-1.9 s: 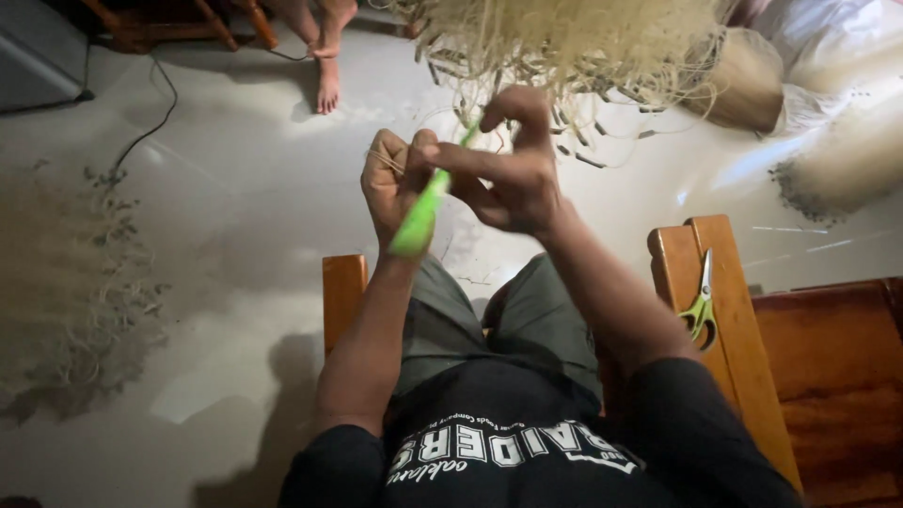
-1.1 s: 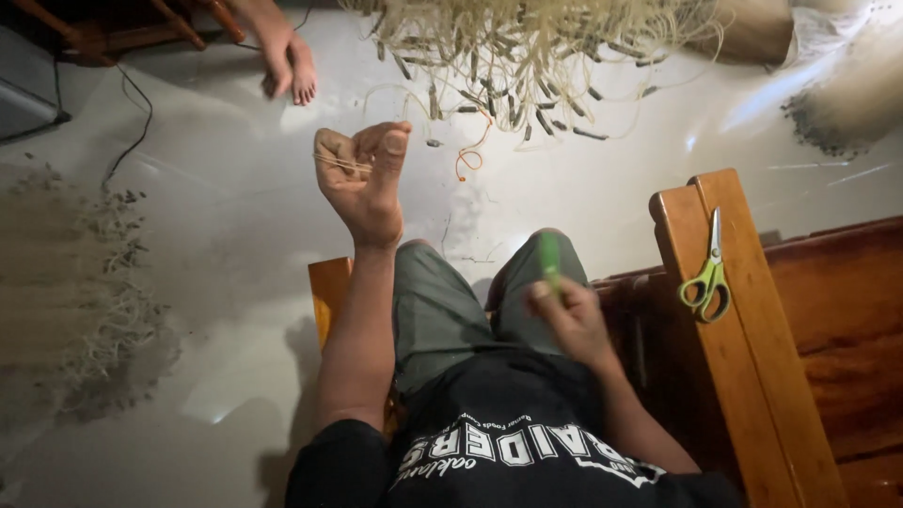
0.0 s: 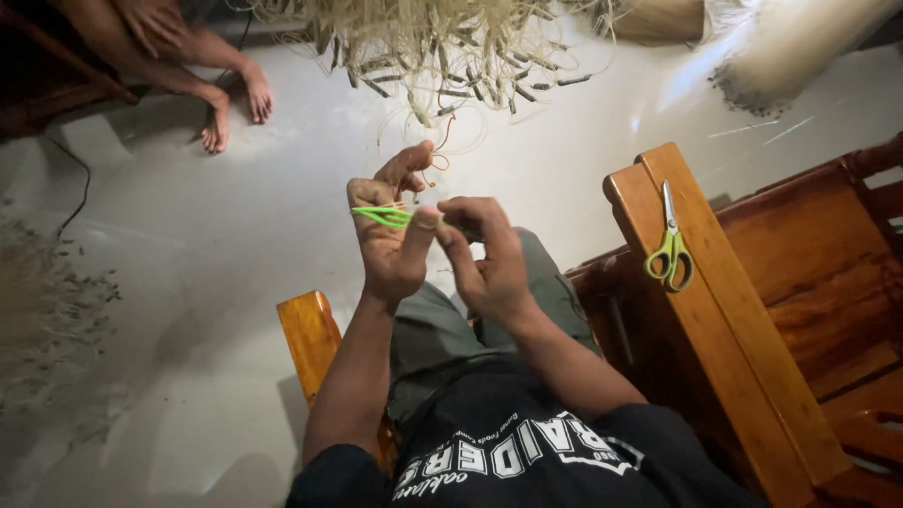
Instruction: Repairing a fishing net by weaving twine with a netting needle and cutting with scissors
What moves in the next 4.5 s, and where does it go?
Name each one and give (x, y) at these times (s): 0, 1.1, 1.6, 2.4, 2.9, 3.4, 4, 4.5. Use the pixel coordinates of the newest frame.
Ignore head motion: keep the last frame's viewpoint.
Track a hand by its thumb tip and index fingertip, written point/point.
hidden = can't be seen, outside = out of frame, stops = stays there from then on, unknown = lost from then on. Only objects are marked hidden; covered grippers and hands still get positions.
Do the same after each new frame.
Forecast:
green netting needle: (409, 219) (307, 210) (283, 221) (305, 228) (289, 228) (214, 237) (287, 265) (476, 257)
green-handled scissors: (670, 241) (677, 239) (583, 196) (434, 160) (478, 142) (661, 221) (676, 240) (676, 240)
fishing net line with sinkers: (395, 206) (326, 195) (325, 203) (323, 215) (271, 215) (219, 215) (294, 244) (325, 290)
left hand: (444, 212)/(399, 204) (301, 192)/(294, 200) (281, 200)/(273, 212) (296, 200)/(285, 215) (272, 197)/(268, 205) (158, 204)/(169, 210) (240, 247)/(235, 222) (277, 289)/(260, 298)
right hand: (439, 227)/(441, 201) (666, 265)/(684, 247) (584, 229)/(600, 182) (478, 153)/(448, 129) (502, 158)/(484, 128) (665, 255)/(675, 224) (599, 215)/(585, 210) (444, 276)/(446, 268)

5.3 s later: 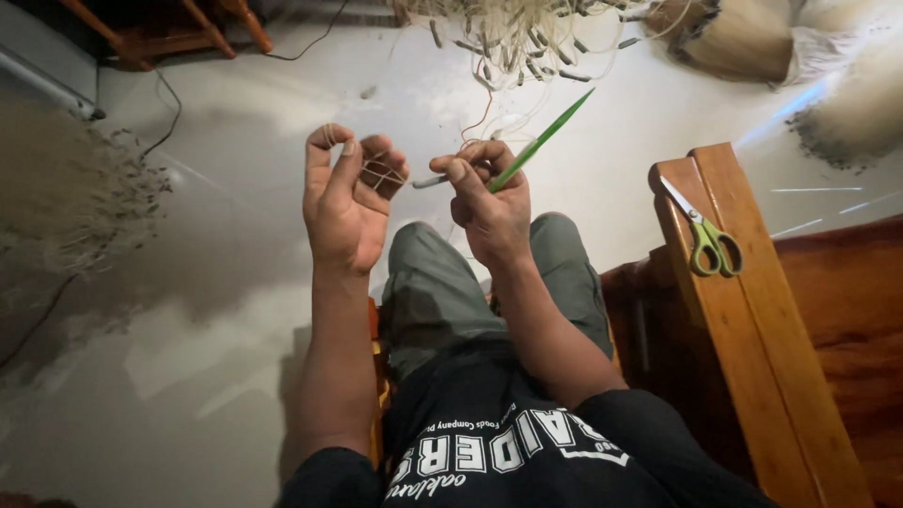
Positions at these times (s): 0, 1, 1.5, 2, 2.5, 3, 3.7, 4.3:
green netting needle: (533, 147) (728, 232) (710, 220) (617, 242) (461, 220) (456, 216) (454, 217) (469, 220)
green-handled scissors: (703, 230) (703, 230) (696, 220) (594, 240) (424, 207) (425, 196) (421, 196) (433, 210)
fishing net line with sinkers: (402, 179) (261, 166) (271, 173) (334, 178) (346, 180) (348, 183) (348, 185) (341, 181)
left hand: (352, 144)/(344, 134) (229, 170)/(238, 179) (219, 175)/(228, 170) (296, 174)/(305, 172) (326, 181)/(325, 174) (331, 184)/(336, 181) (333, 188)/(339, 185) (324, 190)/(328, 185)
right hand: (453, 163)/(462, 158) (719, 255)/(728, 247) (705, 245)/(728, 227) (613, 274)/(611, 233) (475, 248)/(449, 191) (485, 232)/(452, 180) (490, 223)/(448, 171) (506, 233)/(456, 183)

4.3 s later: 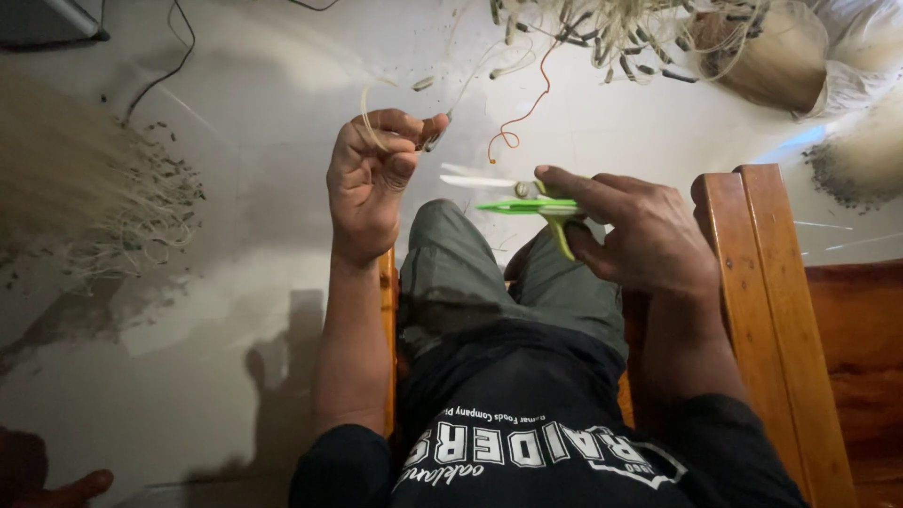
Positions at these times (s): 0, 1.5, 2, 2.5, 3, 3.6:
green netting needle: (539, 207) (552, 206) (552, 213) (613, 199) (756, 252) (759, 264)
green-handled scissors: (531, 192) (539, 183) (544, 192) (597, 191) (741, 250) (734, 262)
fishing net line with sinkers: (423, 147) (428, 158) (457, 172) (435, 158) (428, 172) (600, 173)
left hand: (406, 154)/(407, 149) (420, 173)/(417, 166) (463, 186)/(463, 181) (398, 149)/(401, 145) (396, 164)/(396, 156) (598, 194)/(590, 174)
right hand: (574, 225)/(535, 167) (581, 211)/(550, 163) (584, 227)/(549, 175) (618, 231)/(602, 175) (741, 279)/(765, 267) (757, 281)/(769, 256)

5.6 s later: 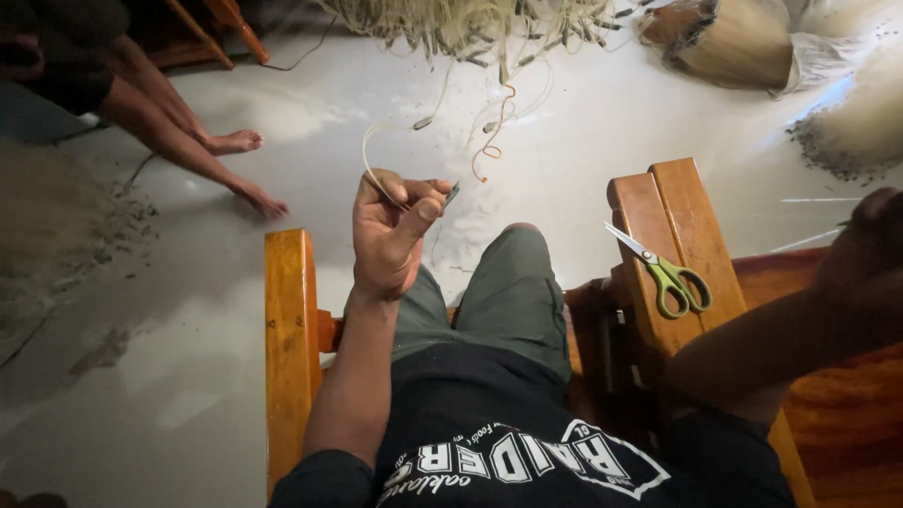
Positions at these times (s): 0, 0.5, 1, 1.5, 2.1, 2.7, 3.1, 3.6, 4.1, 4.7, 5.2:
green netting needle: hidden (563, 231) (560, 228) (535, 208) (527, 213) (524, 219) (471, 201) (449, 207) (410, 303) (450, 233) (389, 207)
fishing net line with sinkers: (435, 207) (480, 221) (490, 222) (447, 203) (453, 216) (452, 220) (419, 228) (400, 233) (421, 190) (394, 202) (363, 213)
left hand: (431, 204)/(403, 200) (510, 224)/(470, 223) (492, 224)/(455, 223) (458, 211)/(424, 220) (455, 223)/(426, 230) (453, 228)/(426, 241) (433, 225)/(406, 239) (429, 228)/(396, 237) (454, 197)/(421, 200) (399, 202)/(368, 217) (376, 210)/(348, 229)

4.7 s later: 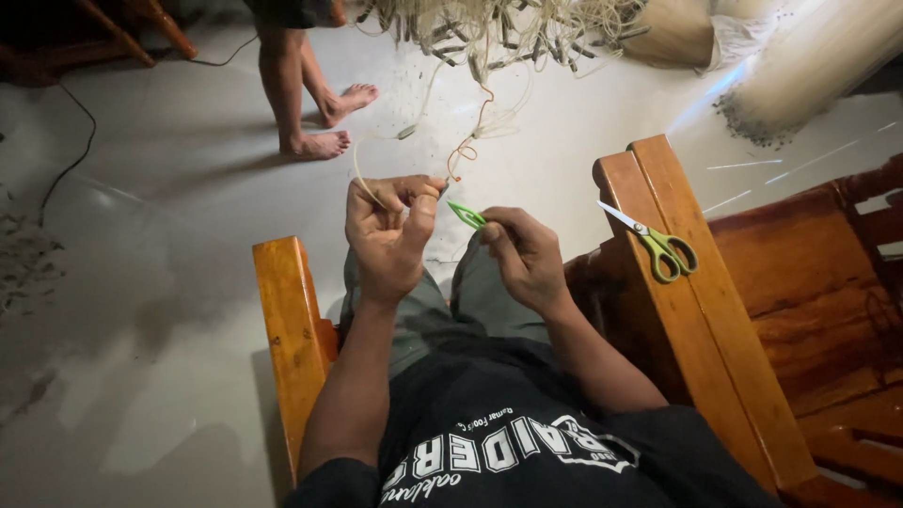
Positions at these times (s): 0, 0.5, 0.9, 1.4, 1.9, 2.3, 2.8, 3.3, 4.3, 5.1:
green netting needle: (477, 222) (445, 199) (450, 248) (453, 276) (499, 333) (454, 201) (352, 204) (660, 318) (480, 308) (397, 207)
fishing net line with sinkers: (430, 195) (399, 208) (367, 195) (377, 209) (301, 202) (307, 237) (334, 241) (320, 192) (317, 195) (325, 247)
left hand: (435, 194)/(403, 212) (413, 204)/(385, 227) (375, 192)/(347, 217) (378, 208)/(345, 228) (349, 198)/(299, 204) (267, 207)/(275, 221) (290, 218)/(301, 228) (318, 179)/(333, 188) (331, 185)/(309, 205) (292, 210)/(303, 229)
right hand: (489, 225)/(477, 215) (439, 213)/(434, 185) (569, 268)/(553, 251) (441, 281)/(450, 296) (474, 326)/(499, 343) (473, 188)/(445, 157) (355, 220)/(357, 169) (465, 278)/(466, 268) (472, 328)/(482, 342) (423, 201)/(417, 176)

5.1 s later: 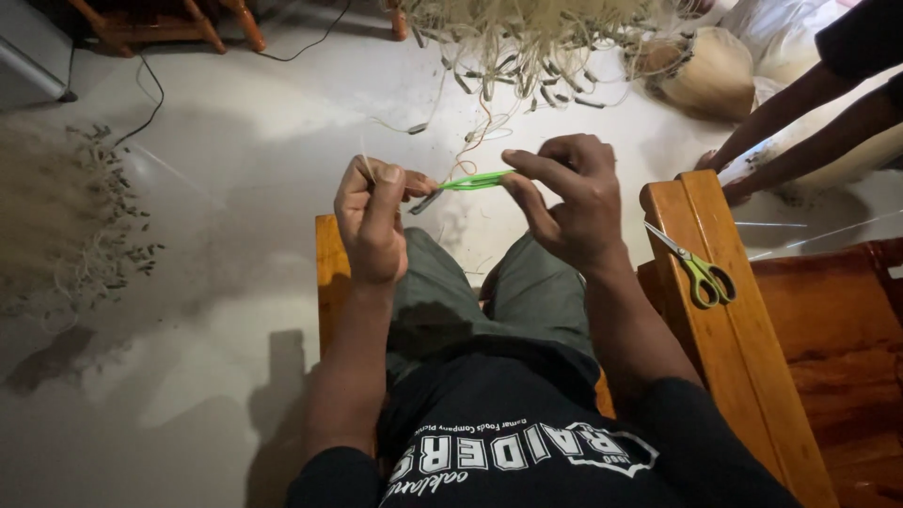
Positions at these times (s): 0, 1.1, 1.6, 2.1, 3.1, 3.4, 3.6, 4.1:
green netting needle: (483, 181) (602, 188) (491, 304) (521, 312) (508, 208) (510, 205) (504, 220) (831, 288)
fishing net line with sinkers: (415, 206) (445, 167) (432, 166) (433, 182) (479, 212) (487, 217) (484, 223) (479, 197)
left hand: (395, 167)/(397, 188) (443, 148)/(448, 160) (446, 157)/(419, 181) (443, 188)/(411, 177) (414, 252)/(444, 201) (404, 240)/(453, 200) (424, 262)/(467, 209) (504, 259)/(450, 197)
right hand: (507, 178)/(507, 155) (588, 219)/(585, 205) (486, 320)/(493, 334) (501, 327)/(508, 341) (514, 207)/(510, 204) (517, 212)/(521, 185) (497, 235)/(526, 177) (821, 315)/(811, 271)

